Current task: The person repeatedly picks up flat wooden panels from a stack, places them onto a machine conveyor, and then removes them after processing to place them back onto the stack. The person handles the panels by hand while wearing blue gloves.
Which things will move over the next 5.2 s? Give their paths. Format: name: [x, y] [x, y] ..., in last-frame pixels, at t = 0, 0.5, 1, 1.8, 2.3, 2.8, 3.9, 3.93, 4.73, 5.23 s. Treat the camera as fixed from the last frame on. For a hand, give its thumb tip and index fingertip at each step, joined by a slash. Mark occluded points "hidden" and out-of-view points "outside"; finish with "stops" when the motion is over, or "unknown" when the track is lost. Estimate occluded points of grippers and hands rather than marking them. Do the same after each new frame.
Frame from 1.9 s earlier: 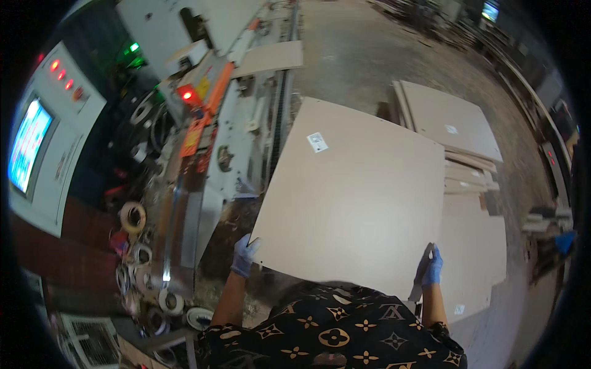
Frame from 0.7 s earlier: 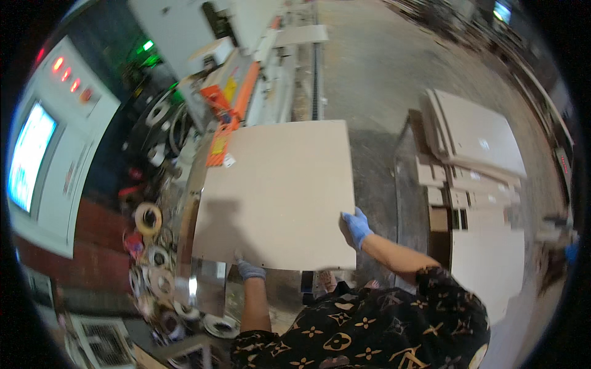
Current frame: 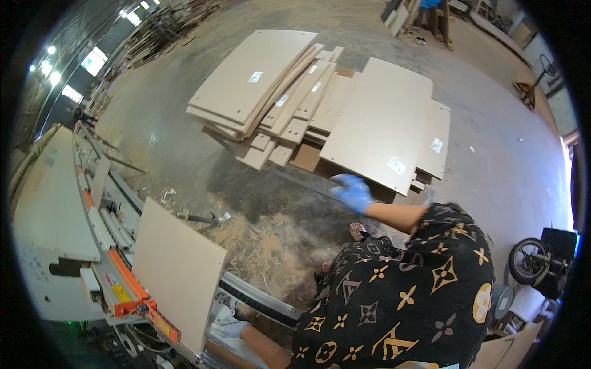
large square beige panel: [178, 272] [86, 166] stops
long rectangular beige panel: [383, 125] [381, 124] [365, 149] [249, 323] [235, 357] [226, 362] [154, 318] [83, 197] stops
small drilled beige panel: hidden hidden hidden hidden hidden hidden [409, 149] [409, 149] [361, 201] [269, 282]
left hand: [214, 320]/[212, 320] [321, 212]/[313, 206] [330, 207]/[327, 205] [323, 363]/[319, 361] outside/[306, 358] outside/[301, 367] [216, 333]/[214, 326] [220, 328]/[215, 325] [341, 280]/[338, 265] [257, 356]/[255, 345]
right hand: [334, 194]/[336, 183] [396, 184]/[393, 189] [407, 161]/[397, 163] [270, 278]/[266, 277] [247, 336]/[245, 321] [256, 349]/[251, 329] [443, 201]/[444, 199] [443, 205]/[442, 204] [435, 175]/[421, 177] [350, 206]/[344, 203]

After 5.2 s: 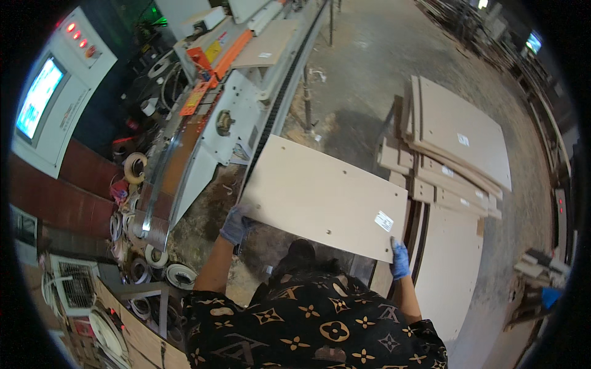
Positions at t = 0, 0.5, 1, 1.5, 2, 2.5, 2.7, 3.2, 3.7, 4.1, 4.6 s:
small drilled beige panel: [323, 196] [242, 131] [230, 108] [234, 96] [261, 74] [316, 11] stops
beige panel with corner holes: [462, 129] [462, 129] [462, 129] [462, 129] [462, 129] [462, 132] [460, 131] [424, 148] [382, 131] [295, 165] [250, 145]
left hand: [246, 203]/[252, 198] [215, 157]/[216, 157] [215, 134]/[215, 135] [214, 132]/[218, 133] [223, 101]/[230, 104] [290, 122]/[289, 117] [313, 136]/[312, 130] [382, 164]/[384, 168] [294, 192]/[293, 189] [259, 256]/[261, 247] [226, 245]/[234, 235]
right hand: [392, 240]/[390, 235] [296, 152]/[299, 153] [275, 138]/[283, 134] [277, 128]/[279, 129] [328, 114]/[334, 112] [420, 139]/[430, 137] [420, 143]/[429, 141] [433, 200]/[444, 197] [418, 168]/[407, 166] [319, 156]/[312, 158] [284, 141]/[276, 147]

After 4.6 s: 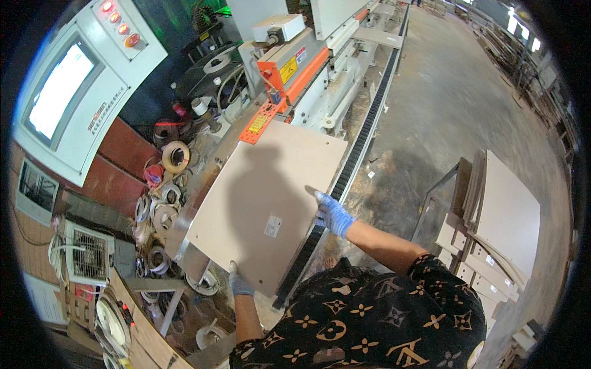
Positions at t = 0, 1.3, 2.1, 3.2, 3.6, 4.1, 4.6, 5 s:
beige panel with corner holes: [268, 203] [380, 31] stops
plain beige panel: [510, 212] [511, 219] [454, 244] [265, 205] [267, 194] [272, 183] [306, 159] [371, 69]
left hand: [231, 262]/[242, 254] [287, 201]/[280, 198] [382, 230]/[383, 228] [231, 257]/[242, 252] [235, 251]/[243, 245] [236, 246]/[245, 239] [255, 194]/[266, 192] [265, 191]/[270, 191]
right hand: [317, 190]/[310, 189] [481, 232]/[471, 231] [462, 295]/[456, 284] [322, 202]/[320, 197] [319, 199]/[315, 191] [323, 181]/[314, 180] [366, 167]/[359, 165] [475, 211]/[464, 209]

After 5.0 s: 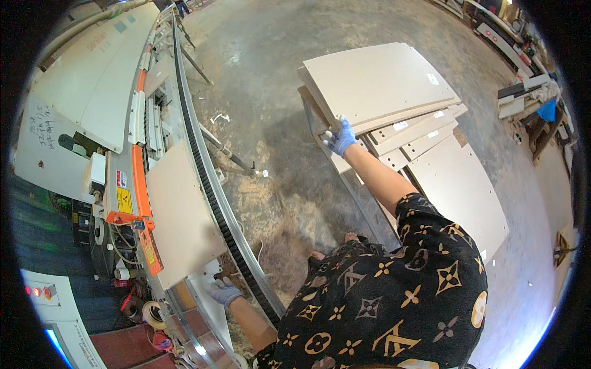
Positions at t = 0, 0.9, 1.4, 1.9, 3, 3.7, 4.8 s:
beige panel with corner label: [379, 83] [334, 169] [243, 256] [209, 298] [191, 258] [152, 86] [152, 86]
beige panel with corner holes: hidden [383, 82] [383, 82] [383, 82] [383, 82] [384, 88] [272, 213]
left hand: [206, 285]/[210, 280] [288, 223]/[289, 219] [261, 328]/[261, 324] [250, 346]/[251, 334] [220, 315]/[227, 303] [212, 287]/[217, 281] [248, 281]/[248, 276]
right hand: [342, 117]/[334, 125] [402, 171]/[390, 170] [288, 219]/[282, 220] [223, 259]/[221, 259] [200, 222]/[207, 223] [359, 126]/[360, 134] [337, 195]/[329, 195]

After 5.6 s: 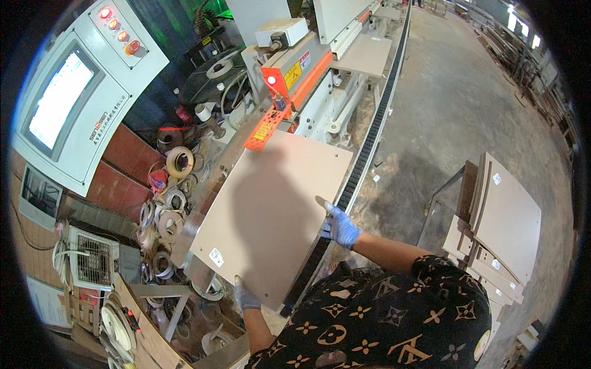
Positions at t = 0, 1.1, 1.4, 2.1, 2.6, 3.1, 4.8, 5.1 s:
beige panel with corner holes: [272, 214] [292, 172] [296, 152] [401, 43] stops
beige panel with corner holes: [510, 217] [510, 217] [510, 217] [492, 230] [458, 250] [376, 221] [318, 184] [316, 175]
left hand: [235, 276]/[245, 269] [251, 228]/[265, 224] [256, 196]/[266, 195] [353, 228]/[350, 219] [404, 244]/[404, 239] [296, 257]/[296, 251] [262, 231]/[272, 228] [262, 210]/[270, 208]
right hand: [326, 203]/[318, 200] [348, 151]/[339, 157] [415, 186]/[404, 189] [454, 248]/[446, 251] [459, 292]/[453, 284] [404, 256]/[396, 247] [339, 176]/[336, 178] [370, 183]/[365, 187]

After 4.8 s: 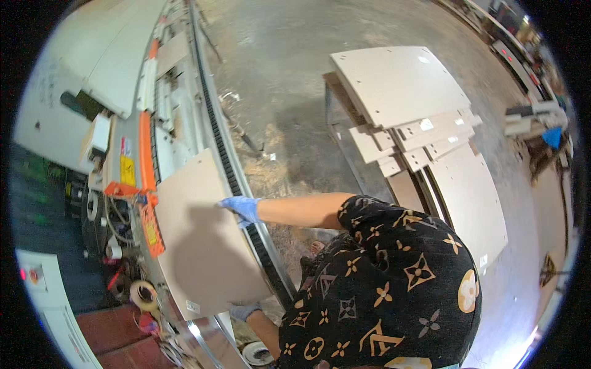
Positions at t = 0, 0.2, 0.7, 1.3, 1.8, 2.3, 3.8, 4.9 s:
beige panel with corner holes: [205, 238] [202, 228] [170, 122] stops
large drilled beige panel: [399, 85] [399, 85] [402, 83] [384, 152] [292, 222] [233, 320] [196, 270] [184, 173]
large drilled beige panel: hidden hidden hidden [397, 88] [397, 88] [397, 88] [397, 88] [399, 114]
left hand: [225, 297]/[229, 286] [209, 282]/[213, 273] [211, 270]/[217, 263] [299, 200]/[303, 200] [263, 295]/[261, 290] [272, 357]/[271, 351] [228, 336]/[232, 324] [245, 266]/[245, 262]
right hand: [220, 207]/[224, 207] [249, 185]/[250, 191] [372, 121]/[368, 127] [421, 178]/[407, 179] [366, 172]/[355, 172] [250, 231]/[247, 230] [217, 215]/[217, 215] [356, 161]/[352, 168]

